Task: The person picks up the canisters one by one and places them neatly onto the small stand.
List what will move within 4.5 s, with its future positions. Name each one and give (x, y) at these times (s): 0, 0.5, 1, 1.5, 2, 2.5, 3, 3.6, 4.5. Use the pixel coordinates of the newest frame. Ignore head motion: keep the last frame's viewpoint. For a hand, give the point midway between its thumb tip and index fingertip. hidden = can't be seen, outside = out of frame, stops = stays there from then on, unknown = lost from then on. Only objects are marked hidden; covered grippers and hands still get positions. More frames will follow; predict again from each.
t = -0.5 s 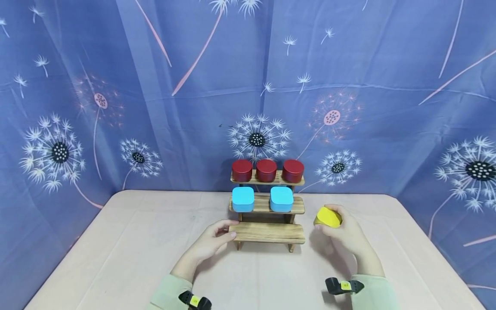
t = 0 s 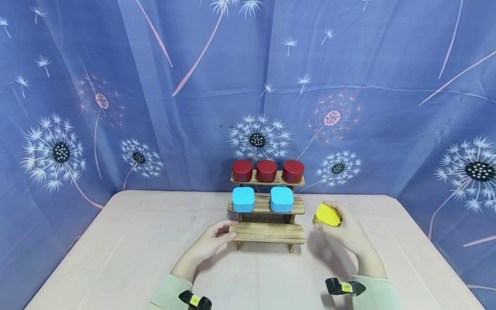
yellow square canister: (328, 216) (326, 215) (323, 215) (316, 217) (310, 221) (303, 223) (296, 226) (286, 231) (272, 234)
right hand: (323, 213) (323, 211) (320, 212) (313, 216) (306, 220) (300, 223) (294, 225) (284, 232) (271, 234)

